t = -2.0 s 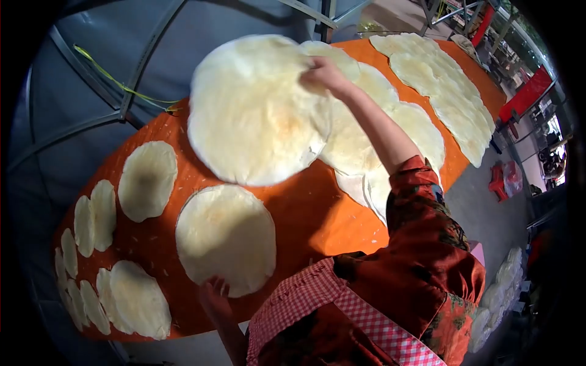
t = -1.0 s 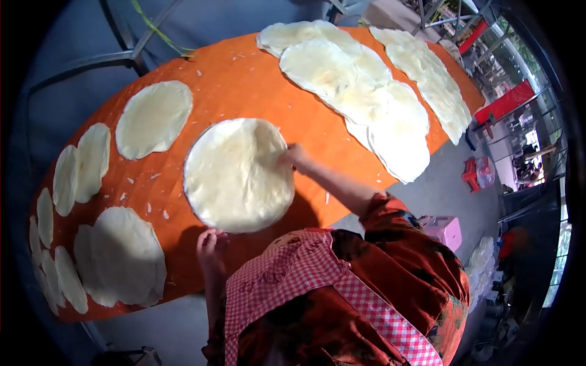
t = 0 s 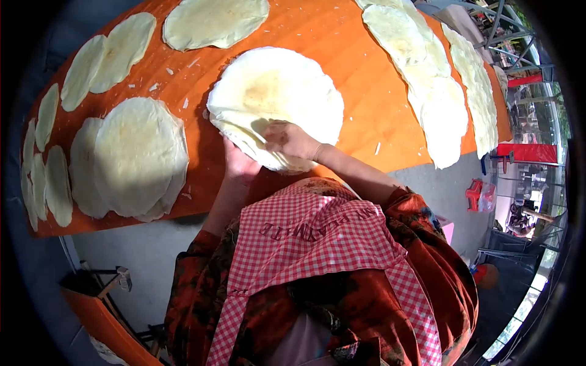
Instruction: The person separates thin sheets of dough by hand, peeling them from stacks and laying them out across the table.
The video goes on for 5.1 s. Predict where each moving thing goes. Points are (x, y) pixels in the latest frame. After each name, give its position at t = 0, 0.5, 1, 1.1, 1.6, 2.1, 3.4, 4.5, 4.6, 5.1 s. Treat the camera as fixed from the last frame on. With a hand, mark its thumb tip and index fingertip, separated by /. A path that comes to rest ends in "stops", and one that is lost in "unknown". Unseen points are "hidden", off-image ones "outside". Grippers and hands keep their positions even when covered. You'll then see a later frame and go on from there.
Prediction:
stack of round dough sheets: (276, 105) (280, 110) (269, 115) (267, 115) (262, 109) (272, 112) (246, 117) (237, 122) (237, 121) (245, 119)
thin round dough sheet: (270, 124) (288, 104) (401, 129) stops
thin round dough sheet: hidden hidden hidden hidden (257, 130) (273, 112) (383, 72) stops
thin round dough sheet: hidden hidden hidden hidden hidden hidden (235, 117) (224, 138) (224, 137) (231, 124)
left hand: (226, 127)/(251, 111) (247, 158)/(250, 150) (220, 162)/(231, 149) (223, 159)/(233, 148) (243, 145)/(239, 130) (237, 160)/(238, 151) (227, 157)/(230, 148) (210, 151)/(222, 141) (215, 149)/(223, 139) (219, 148)/(216, 137)
right hand: (265, 148)/(266, 136) (284, 116)/(283, 114) (431, 169)/(435, 173) (420, 158)/(426, 159) (258, 149)/(257, 137) (274, 122)/(267, 114) (246, 156)/(246, 145) (232, 154)/(232, 140) (234, 151)/(234, 142) (246, 129)/(246, 125)

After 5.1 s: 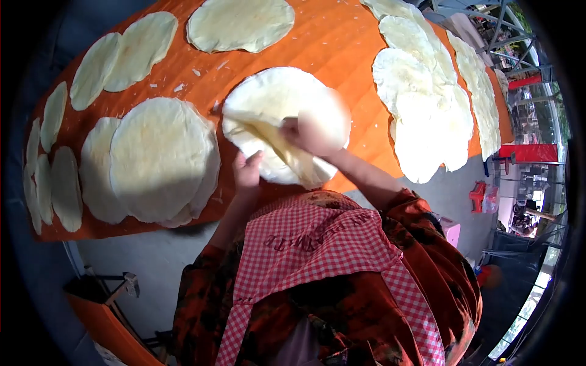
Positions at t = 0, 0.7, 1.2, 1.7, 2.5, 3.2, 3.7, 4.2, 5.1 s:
stack of round dough sheets: (285, 124) (265, 130) (258, 136) (264, 118) (256, 126) (264, 127) (220, 124) (223, 143) (231, 130)
thin round dough sheet: (284, 128) (339, 67) outside outside stops
thin round dough sheet: hidden hidden hidden hidden (256, 139) (257, 135) (283, 87) (313, 77) (364, 34)
left hand: (258, 151)/(254, 140) (223, 170)/(215, 159) (234, 185)/(234, 180) (253, 162)/(249, 151) (230, 155)/(231, 152) (232, 147)/(228, 149) (186, 157)/(183, 151) (193, 187)/(185, 175) (218, 172)/(218, 166)
right hand: (290, 133)/(289, 130) (367, 8)/(365, 8) (385, 13)/(385, 15) (265, 164)/(258, 150) (245, 151)/(245, 153) (236, 136)/(236, 140) (336, 87)/(332, 86) (359, 28)/(353, 23) (292, 141)/(283, 115)

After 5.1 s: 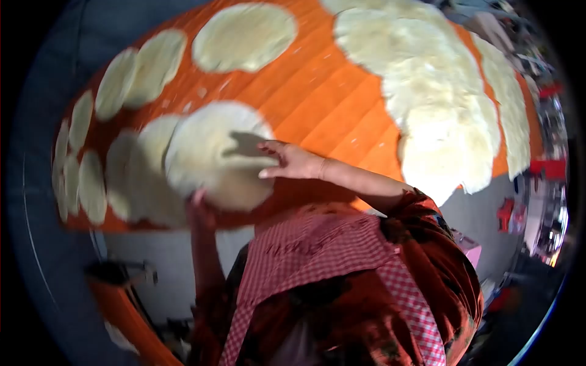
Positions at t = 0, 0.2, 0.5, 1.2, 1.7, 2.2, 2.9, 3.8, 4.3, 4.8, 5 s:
stack of round dough sheets: (221, 156) (214, 152) (245, 155) (377, 170) (354, 168) (358, 165) (361, 167) (378, 154) stops
stack of round dough sheets: (244, 38) (244, 38) (244, 38) (244, 38) (244, 38) (244, 38) (244, 38) (244, 38) (244, 38) (219, 19) (153, 5)
left hand: (207, 194)/(208, 188) (201, 180)/(200, 171) (169, 189)/(175, 167) (267, 191)/(263, 186) (353, 161)/(353, 161) (328, 175)/(330, 168) (319, 168)/(311, 162) (329, 113)/(325, 108) (266, 186)/(267, 176) (155, 142)/(163, 136) (142, 114)/(159, 101)
right hand: (268, 170)/(265, 142) (224, 194)/(222, 171) (266, 140)/(256, 121) (416, 180)/(415, 167) (398, 164)/(393, 164) (412, 143)/(412, 132) (411, 183)/(416, 176) (383, 222)/(379, 224) (293, 80)/(293, 83) outside (160, 22)/(155, 17)

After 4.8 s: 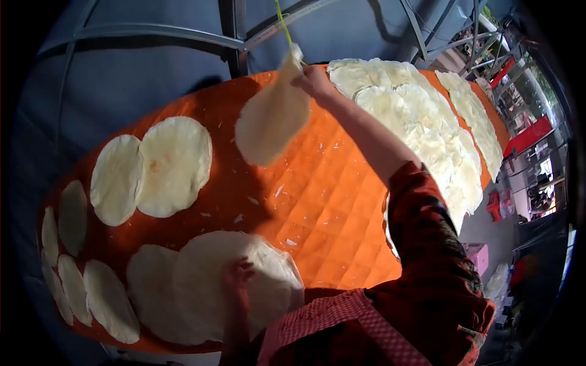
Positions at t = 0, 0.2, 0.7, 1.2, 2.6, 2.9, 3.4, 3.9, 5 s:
stack of round dough sheets: (273, 114) (238, 90) (294, 223) (305, 256) (326, 263) (326, 264) (323, 260) (322, 258) (227, 260)
thin round dough sheet: hidden hidden hidden hidden (314, 248) (315, 249) (310, 253) (310, 253) (360, 168)
left hand: (239, 269)/(242, 260) (211, 238)/(231, 221) (242, 252)/(267, 235) (250, 273)/(267, 254) (327, 297)/(319, 280) (326, 297)/(317, 279) (309, 288)/(304, 273) (313, 288)/(305, 278) (202, 314)/(208, 300)
right hand: (294, 86)/(295, 80) (285, 131)/(275, 121) (303, 268)/(298, 244) (322, 297)/(304, 288) (307, 294)/(314, 279) (315, 295)/(310, 281) (320, 280)/(314, 280) (312, 282)/(309, 278) (422, 148)/(421, 145)

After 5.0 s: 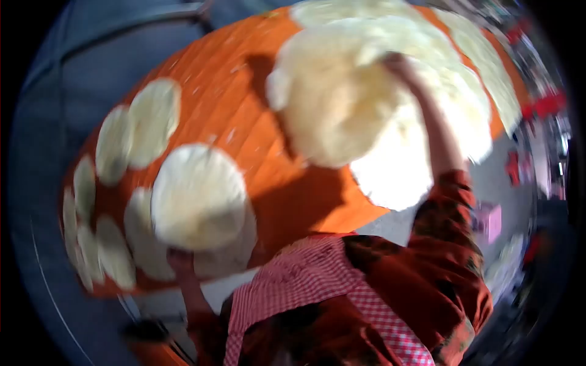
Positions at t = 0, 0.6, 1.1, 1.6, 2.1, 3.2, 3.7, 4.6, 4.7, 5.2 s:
stack of round dough sheets: (199, 197) (203, 190) (200, 198) (206, 196) (187, 215) (178, 206) (180, 207) (294, 45) (296, 53) (296, 53)
thin round dough sheet: (331, 99) (350, 42) (350, 42) (350, 42) (350, 42) hidden hidden hidden hidden hidden
thin round dough sheet: hidden (190, 206) (190, 211) (187, 211) (234, 153) (255, 27) stops
stack of round dough sheets: (220, 252) (220, 252) (220, 252) (220, 252) (220, 252) (220, 252) (220, 252) (220, 252) (220, 252) (202, 220)
left hand: (168, 244)/(174, 232) (168, 231)/(176, 221) (158, 234)/(165, 223) (174, 235)/(168, 228) (157, 255)/(159, 247) (158, 246)/(162, 237) (164, 241)/(162, 231) (173, 254)/(175, 250) (177, 256)/(179, 252) (178, 264)/(179, 260)
right hand: (384, 67)/(384, 64) (161, 234)/(167, 225) (164, 216)/(168, 214) (165, 220)/(166, 214) (243, 112)/(242, 106) (169, 245)/(168, 233) (163, 235)/(166, 229) (338, 57)/(345, 51) (327, 86)/(330, 80) (227, 208)/(233, 202)

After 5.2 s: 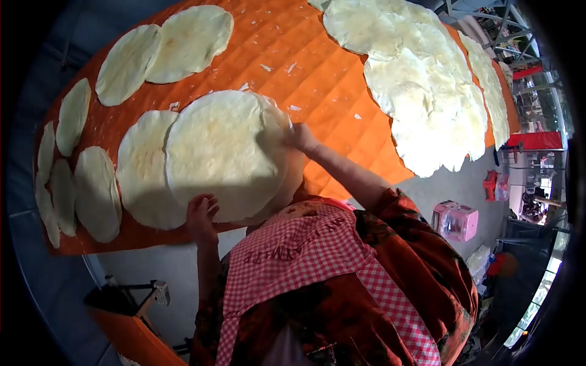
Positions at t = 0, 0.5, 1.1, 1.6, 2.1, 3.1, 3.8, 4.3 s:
stack of round dough sheets: (231, 156) (207, 116) (251, 153) (246, 149) (246, 146) (243, 151) (244, 161) (264, 132)
thin round dough sheet: hidden hidden hidden (242, 165) (239, 161) (368, 131) (433, 157) (433, 157)
thin round dough sheet: hidden hidden hidden hidden hidden hidden (362, 56) (337, 79)
left hand: (203, 200)/(204, 195) (173, 185)/(191, 160) (221, 196)/(230, 182) (226, 194)/(233, 184) (227, 192)/(234, 184) (215, 198)/(217, 194) (214, 200)/(216, 190) (170, 194)/(182, 183)
right hand: (280, 138)/(285, 135) (206, 189)/(206, 177) (235, 143)/(234, 138) (243, 190)/(245, 182) (235, 203)/(230, 191) (404, 148)/(404, 142) (426, 77)/(435, 68) (306, 125)/(306, 113)

